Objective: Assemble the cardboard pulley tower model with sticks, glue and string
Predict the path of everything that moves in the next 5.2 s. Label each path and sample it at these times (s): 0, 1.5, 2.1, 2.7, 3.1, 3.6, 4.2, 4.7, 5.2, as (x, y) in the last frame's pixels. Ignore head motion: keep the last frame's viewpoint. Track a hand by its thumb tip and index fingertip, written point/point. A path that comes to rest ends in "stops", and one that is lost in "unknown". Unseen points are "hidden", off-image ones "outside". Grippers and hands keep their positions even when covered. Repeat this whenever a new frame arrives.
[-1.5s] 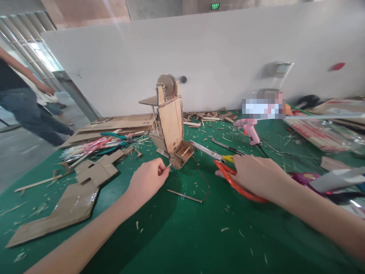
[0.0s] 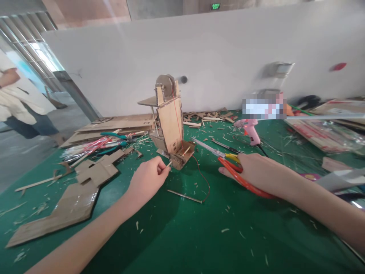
left hand: (168, 168)/(162, 175) (171, 168)/(164, 174) (170, 167)/(163, 174) (171, 171)/(165, 176) (173, 174)/(167, 178) (173, 174)/(167, 178) stops
right hand: (221, 170)/(243, 174) (220, 169)/(241, 174) (229, 164)/(243, 174) (224, 167)/(245, 173) (226, 172)/(247, 175) (223, 171)/(243, 175) (222, 168)/(242, 175) (231, 166)/(243, 175) (226, 166)/(244, 169)

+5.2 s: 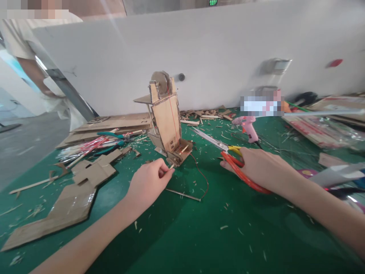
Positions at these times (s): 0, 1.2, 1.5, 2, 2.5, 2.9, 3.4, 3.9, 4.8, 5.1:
scissors with red and yellow handles: (229, 152) (227, 155) (225, 155) (232, 152) (228, 155) (228, 154) (226, 158) (221, 158) (221, 155) (223, 154)
right hand: (224, 164)/(242, 166) (223, 166)/(243, 167) (220, 165)/(241, 166) (226, 161)/(245, 165) (223, 163)/(241, 166) (223, 164)/(240, 165) (222, 168)/(238, 167) (217, 170)/(233, 167) (219, 166)/(237, 164) (222, 166)/(239, 163)

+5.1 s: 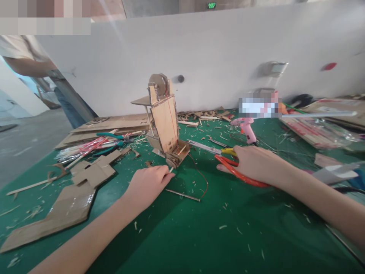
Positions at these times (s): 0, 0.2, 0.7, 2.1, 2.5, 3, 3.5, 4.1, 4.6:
right hand: (221, 167)/(238, 164) (220, 166)/(237, 164) (220, 166)/(235, 165) (220, 160)/(240, 167) (217, 164)/(240, 168) (215, 162)/(237, 165) (217, 159)/(237, 162) (218, 162)/(235, 163) (218, 165)/(235, 165)

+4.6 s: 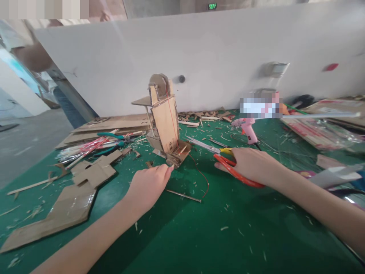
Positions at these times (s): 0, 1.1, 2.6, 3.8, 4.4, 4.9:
left hand: (169, 170)/(162, 179) (170, 170)/(163, 178) (159, 161)/(154, 176) stops
right hand: (219, 166)/(236, 166) (214, 161)/(236, 166) (218, 167)/(234, 166) (214, 163)/(231, 162) stops

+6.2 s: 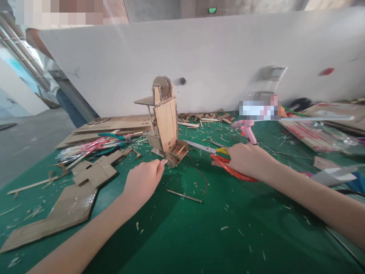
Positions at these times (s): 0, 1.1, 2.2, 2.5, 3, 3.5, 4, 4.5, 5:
scissors with red and yellow handles: (218, 154) (221, 155) (219, 153) (220, 155) (219, 156) (219, 156) (221, 153) (223, 155) (228, 150)
left hand: (162, 162)/(156, 177) (164, 167)/(161, 170) (164, 170)/(163, 173) (163, 170)/(162, 173) (163, 170)/(163, 174) (163, 169)/(163, 173) (165, 170)/(163, 175) (169, 169)/(169, 175) (157, 165)/(154, 174)
right hand: (214, 163)/(232, 162) (219, 166)/(235, 167) (216, 162)/(233, 162) (215, 164)/(233, 167) (214, 165)/(232, 167) (215, 161)/(234, 167) (217, 164)/(233, 164) (220, 165)/(235, 165) (225, 156)/(243, 163)

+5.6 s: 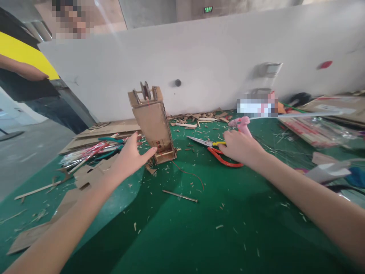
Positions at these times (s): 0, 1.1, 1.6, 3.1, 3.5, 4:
cardboard pulley tower model: (155, 126) (164, 126) stops
left hand: (154, 149)/(143, 133) (163, 150)/(164, 142) (164, 150)/(165, 143) (148, 159)/(153, 154) (149, 160)/(151, 161) (148, 166)/(151, 163)
right hand: (220, 143)/(226, 143) (184, 162)/(182, 157) (185, 162)/(183, 156) (190, 155)/(187, 158) stops

